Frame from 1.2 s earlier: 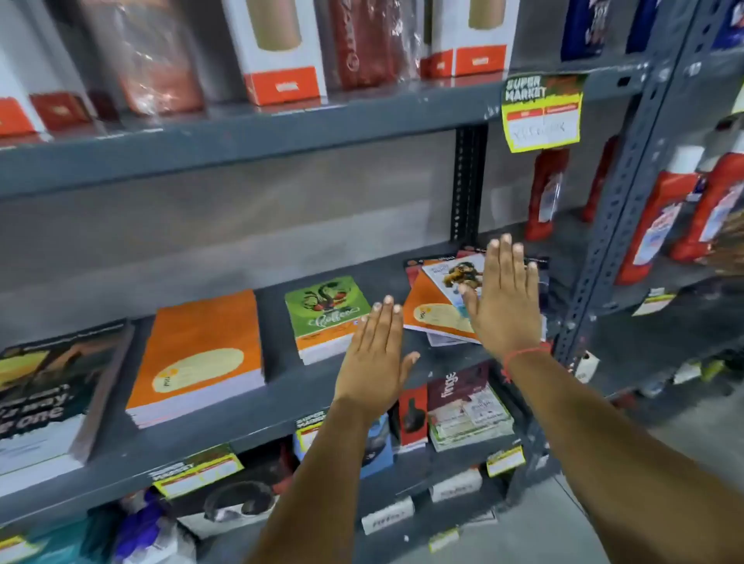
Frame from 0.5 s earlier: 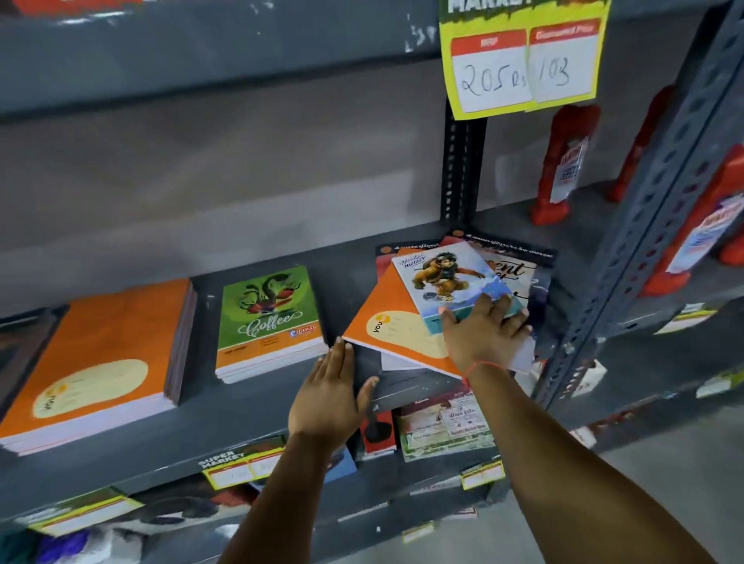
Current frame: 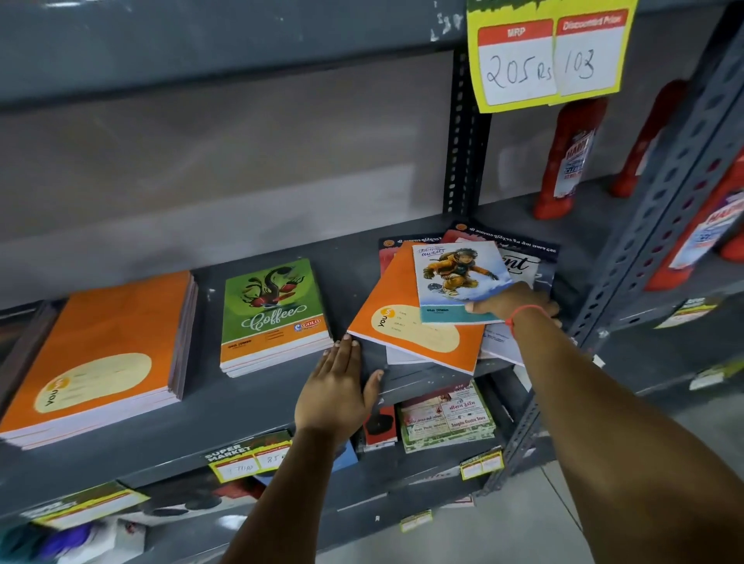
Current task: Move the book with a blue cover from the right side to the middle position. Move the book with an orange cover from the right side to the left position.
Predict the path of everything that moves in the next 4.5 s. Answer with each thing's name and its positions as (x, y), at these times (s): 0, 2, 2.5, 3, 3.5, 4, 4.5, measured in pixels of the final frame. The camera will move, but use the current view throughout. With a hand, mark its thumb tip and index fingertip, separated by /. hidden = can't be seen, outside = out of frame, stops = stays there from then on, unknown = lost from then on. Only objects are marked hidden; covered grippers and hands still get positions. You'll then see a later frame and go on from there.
small blue book with cartoon monkey: (462, 280) (268, 316) stops
orange notebook: (407, 314) hidden hidden (272, 279) (87, 353) (89, 361) (93, 363)

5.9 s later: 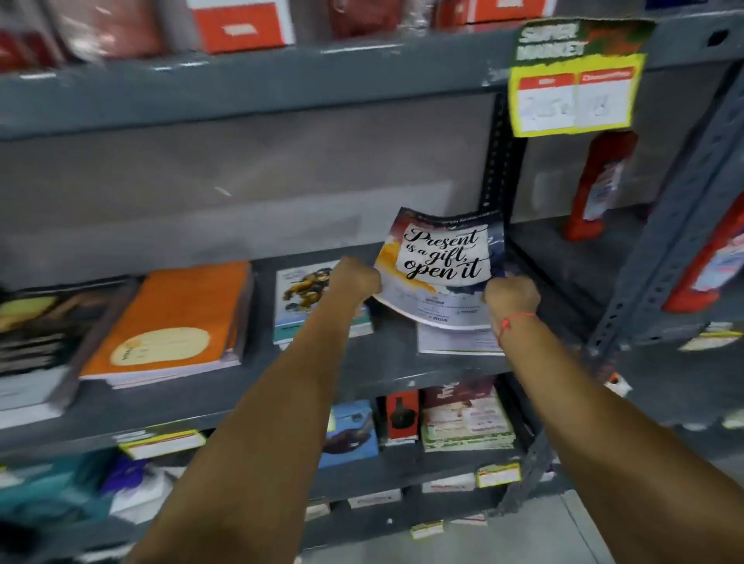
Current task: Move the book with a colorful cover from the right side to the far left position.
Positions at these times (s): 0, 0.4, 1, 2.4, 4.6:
colorful 'Present is a gift' book: (442, 266) (298, 294) outside (95, 309) hidden
colorful 'Present is a gift' book: (456, 338) (456, 338) hidden (463, 298) outside

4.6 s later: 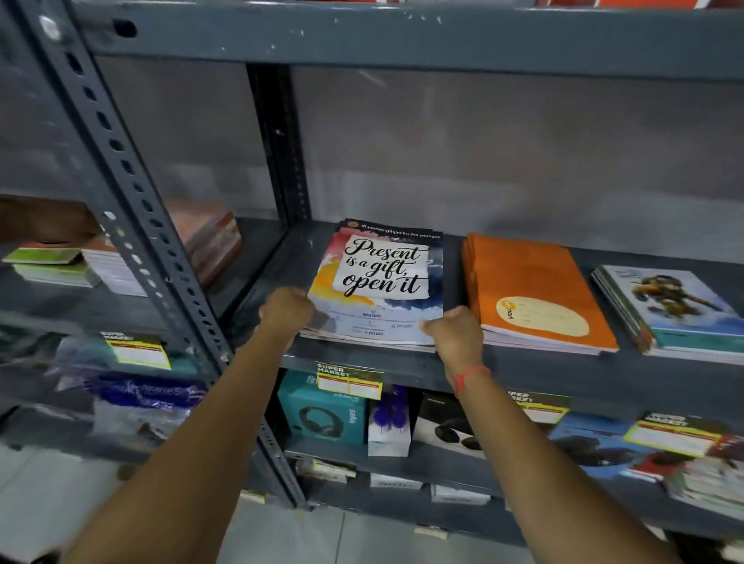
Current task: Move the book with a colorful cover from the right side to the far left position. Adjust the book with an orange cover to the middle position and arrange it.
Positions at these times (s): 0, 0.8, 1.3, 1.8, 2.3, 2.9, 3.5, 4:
left hand: (301, 306)/(303, 302) (304, 339)/(293, 314) (308, 333)/(299, 313) (306, 327)/(297, 311) (306, 320)/(299, 305) (306, 320)/(299, 305) (300, 327)/(294, 311) (485, 321)/(465, 303)
right hand: (420, 322)/(442, 327) (411, 360)/(440, 314) (420, 346)/(437, 315) (422, 341)/(437, 315) (424, 338)/(440, 313) (428, 334)/(440, 316) (434, 338)/(441, 320) (620, 328)/(633, 313)

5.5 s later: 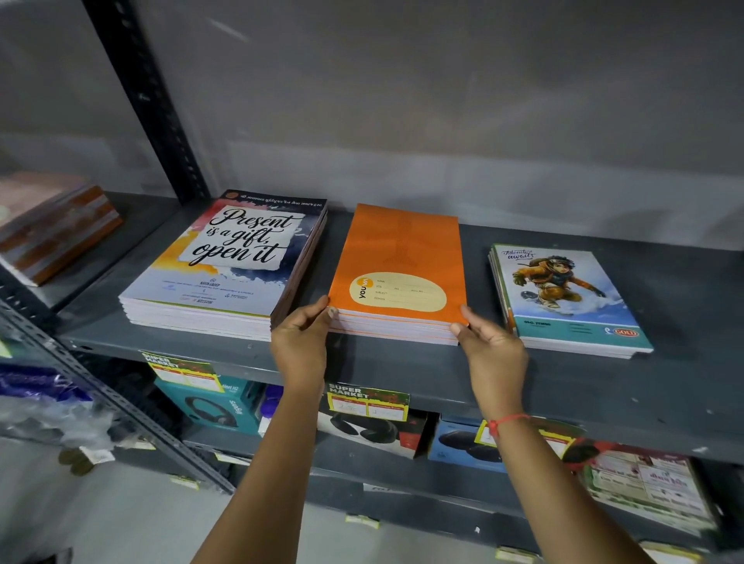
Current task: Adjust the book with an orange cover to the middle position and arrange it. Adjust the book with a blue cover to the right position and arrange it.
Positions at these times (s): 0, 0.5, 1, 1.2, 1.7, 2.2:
small blue book with cartoon monkey: (566, 295) (566, 295) (548, 292) (552, 293) (548, 291) (547, 289)
left hand: (331, 306)/(326, 297) (368, 303)/(340, 275) (515, 327)/(506, 304) (515, 334)/(503, 306) (516, 335)/(504, 311) (515, 333)/(505, 314)
right hand: (453, 326)/(462, 306) (530, 335)/(531, 311) (631, 329)/(631, 314) (614, 346)/(630, 319) (622, 347)/(631, 322) (625, 343)/(631, 321)

